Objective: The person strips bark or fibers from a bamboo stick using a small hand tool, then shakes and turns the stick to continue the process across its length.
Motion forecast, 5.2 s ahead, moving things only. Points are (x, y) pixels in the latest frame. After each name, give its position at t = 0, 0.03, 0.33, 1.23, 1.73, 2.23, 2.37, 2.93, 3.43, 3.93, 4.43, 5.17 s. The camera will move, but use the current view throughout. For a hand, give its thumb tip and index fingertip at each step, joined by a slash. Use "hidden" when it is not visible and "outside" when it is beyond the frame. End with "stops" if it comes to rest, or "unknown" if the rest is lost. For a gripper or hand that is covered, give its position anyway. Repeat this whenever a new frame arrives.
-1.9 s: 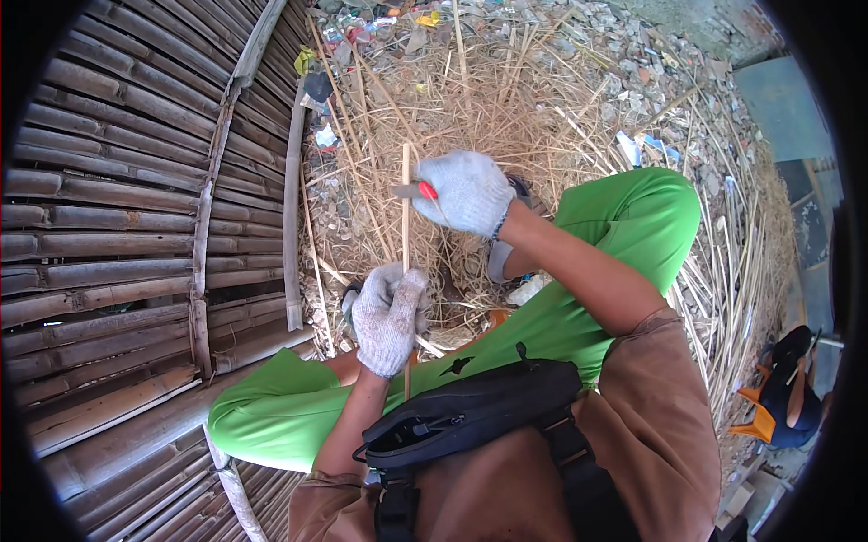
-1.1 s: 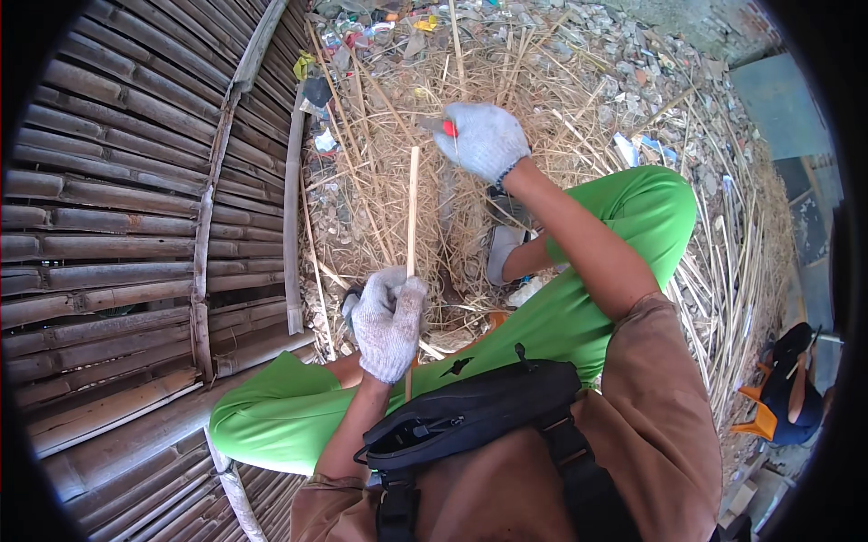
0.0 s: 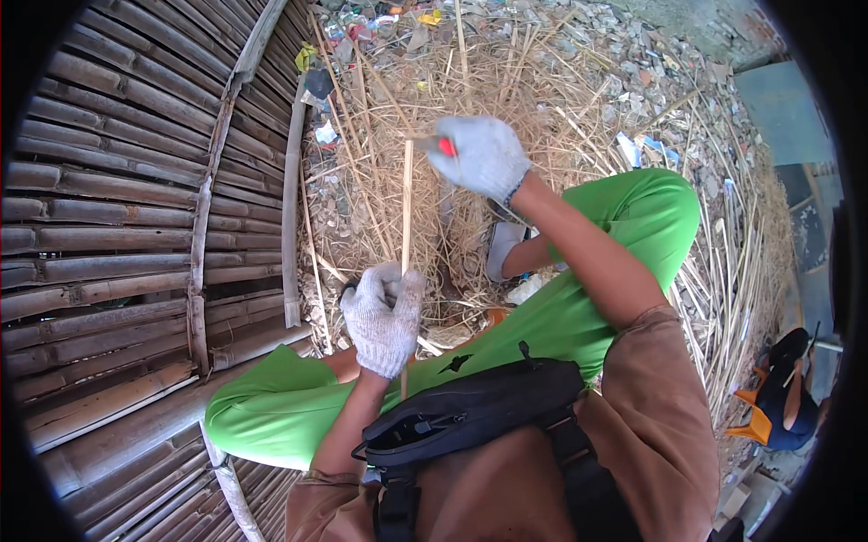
red-handled knife: (445, 146) (439, 160) (423, 171) (423, 163) (464, 101) (433, 148) (453, 115) (456, 125) (454, 121) (458, 116) (471, 124) (597, 35)
thin pale bamboo stick: (406, 257) (403, 259) (401, 259) (403, 256) (407, 255) (406, 263) (412, 257) (389, 253) (397, 256) (399, 253) (420, 232) (508, 142)
left hand: (414, 277)/(399, 278) (413, 277)/(398, 278) (409, 274)/(395, 276) (409, 274)/(400, 277) (411, 275)/(416, 276) (410, 272)/(416, 277) (415, 275)/(418, 279) (399, 265)/(387, 269) (407, 268)/(393, 275) (408, 265)/(397, 268) (416, 259)/(431, 265) (423, 296)/(436, 299)
right hand: (428, 146)/(454, 140) (419, 162)/(448, 155) (401, 179)/(430, 167) (403, 173)/(429, 163) (445, 106)/(465, 107) (416, 154)/(443, 149) (430, 117)/(459, 116) (422, 128)/(447, 140) (419, 128)/(450, 136) (425, 123)/(436, 137) (431, 88)/(433, 111) outside

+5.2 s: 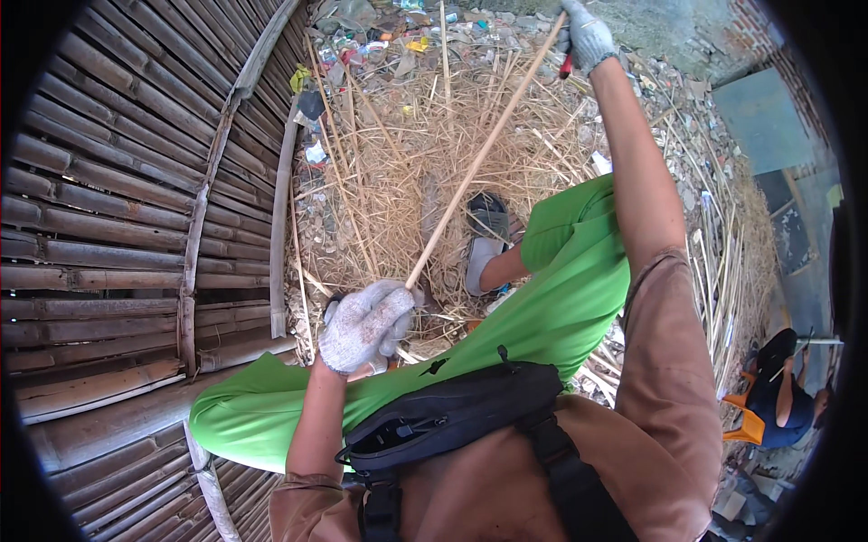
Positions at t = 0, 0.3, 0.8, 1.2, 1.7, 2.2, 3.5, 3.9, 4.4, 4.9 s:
red-handled knife: (568, 57) (630, 67) (525, 164) (533, 115) (472, 193) (441, 221) (606, 360) (615, 355) (626, 348) (627, 160)
thin pale bamboo stick: (481, 156) (486, 106) (342, 181) (314, 211) (294, 227) (296, 194) hidden outside hidden hidden
left hand: (403, 297)/(416, 300) (286, 257)/(292, 252) (292, 197)/(306, 183) (278, 208)/(288, 208) (261, 218)/(272, 223) (315, 205)/(328, 208) (350, 137)/(364, 141) (257, 166)/(274, 167) (270, 152)/(287, 152) (254, 144)/(266, 143)
right hand: outside/(562, 17) (632, 14)/(624, 25) (519, 98)/(520, 120) (524, 108)/(542, 117) (457, 210)/(459, 203) (422, 234)/(432, 233) (619, 361)/(629, 363) (622, 397)/(628, 402) (626, 328)/(627, 335) (627, 106)/(620, 122)

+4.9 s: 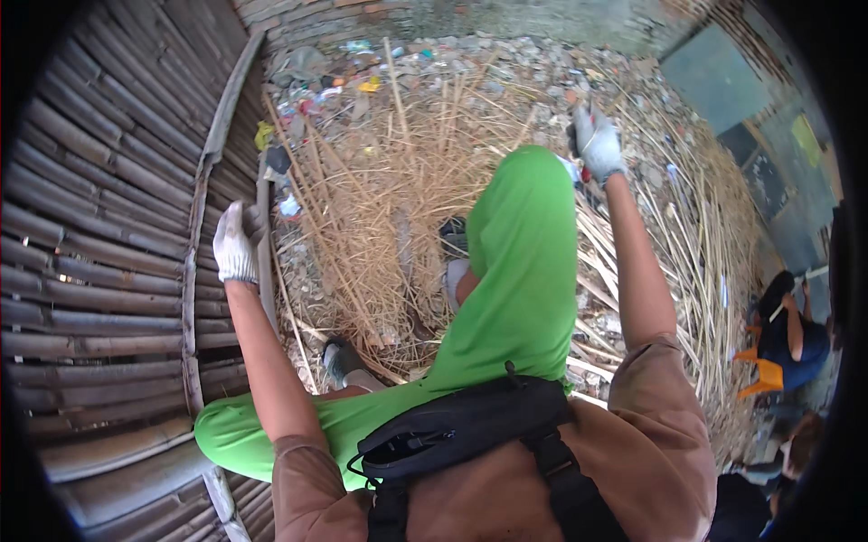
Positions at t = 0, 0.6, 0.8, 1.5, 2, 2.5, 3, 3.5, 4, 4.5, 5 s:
red-handled knife: (583, 156) (407, 142) (434, 135) (468, 157) (452, 161) (442, 160) (407, 161) (312, 133) (314, 190) (349, 158) (346, 169)
long tan bamboo stick: (305, 190) (305, 190) (305, 190) (305, 190) (300, 171) (284, 181) (311, 207) (298, 91) (305, 154) (346, 139) (311, 129)
left hand: (233, 205)/(244, 202) (318, 235)/(320, 239) (342, 220)/(338, 223) (349, 183)/(344, 179) (324, 203)/(312, 203) (294, 192)/(291, 198) (344, 239)/(345, 235) (344, 216)/(325, 204) (339, 276)/(333, 262) (307, 309)/(278, 279) (345, 275)/(353, 266)
right hand: (572, 105)/(569, 121) (388, 161)/(408, 158) (416, 146)/(429, 147) (450, 174)/(445, 160) (435, 178)/(431, 166) (426, 170)/(423, 167) (391, 173)/(403, 171) (283, 154)/(315, 147) (286, 206)/(311, 215) (319, 174)/(344, 183) (314, 184)/(334, 192)

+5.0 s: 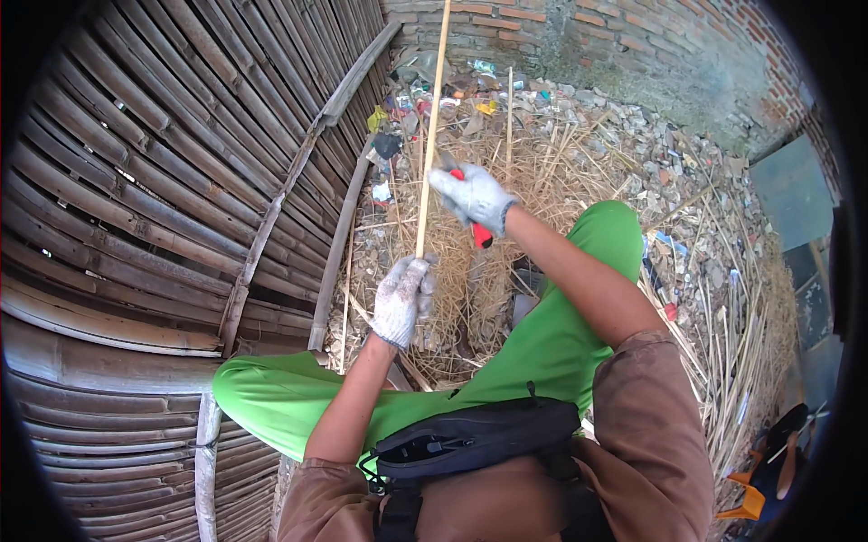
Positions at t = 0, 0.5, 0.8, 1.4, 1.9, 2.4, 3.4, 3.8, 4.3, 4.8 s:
red-handled knife: (457, 175) (484, 199) (522, 134) (493, 190) (472, 161) (576, 115) (570, 113) (589, 115) (607, 109) (636, 107)
long tan bamboo stick: (433, 129) (412, 185) (495, 155) (416, 172) (431, 189) (505, 197) (500, 197) (508, 167) (534, 162) (557, 136)
left hand: (426, 267)/(433, 263) (407, 269)/(418, 263) (431, 283)/(437, 277) (411, 262)/(419, 253) (424, 270)/(434, 265) (438, 294)/(452, 291) (404, 271)/(396, 260) (337, 238)/(398, 233) (311, 244)/(371, 220) (306, 244)/(362, 218)
right hand: (426, 177)/(438, 192) (473, 209)/(483, 202) (505, 124)/(498, 145) (473, 199)/(485, 185) (453, 176)/(469, 163) (555, 101)/(550, 117) (545, 101)/(539, 116) (570, 99)/(560, 111) (590, 102)/(584, 117) (615, 86)/(611, 97)

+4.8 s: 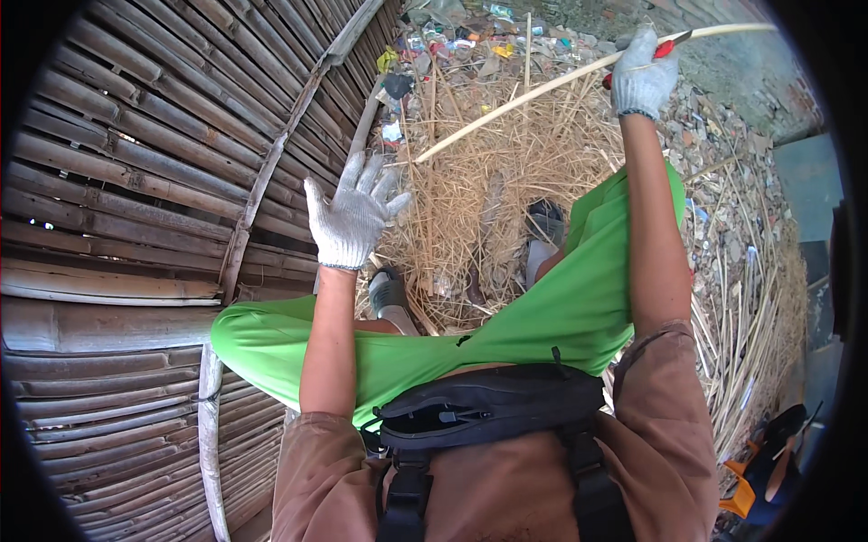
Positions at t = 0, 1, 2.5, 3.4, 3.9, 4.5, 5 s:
red-handled knife: (662, 50) (626, 56) (579, 37) (519, 121) (477, 177) (467, 198) (469, 217)
long tan bamboo stick: (576, 73) (528, 100) (530, 90) (454, 173) (462, 206) (461, 199) (466, 174)
left hand: (303, 181)/(364, 152) (334, 184)/(416, 165) (445, 229)/(447, 210) (419, 272)/(440, 268) (438, 270)/(455, 266) (438, 259)/(458, 257) (446, 238)/(454, 242)
right hand: (640, 25)/(635, 37) (602, 35)/(592, 50) (556, 18)/(552, 32) (516, 128)/(512, 137) (462, 185)/(477, 170) (475, 207)/(474, 191) (480, 227)/(476, 212)

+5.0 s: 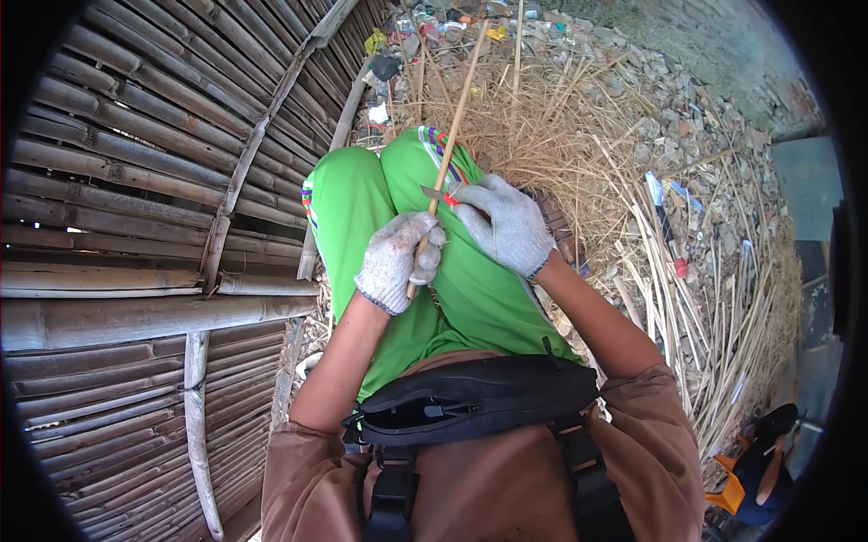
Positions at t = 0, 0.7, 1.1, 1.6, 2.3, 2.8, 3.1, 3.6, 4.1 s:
long tan bamboo stick: (448, 156) (436, 178) (438, 169) (435, 178) (403, 236) (446, 162) (436, 176) (406, 229) (429, 189)
left hand: (426, 222)/(435, 226) (381, 297)/(391, 301) (404, 248)/(415, 252) (389, 270)/(400, 273) (336, 381)/(346, 388) (419, 228)/(421, 238) (404, 258)/(404, 266) (346, 362)/(350, 371) (390, 291)/(392, 292)

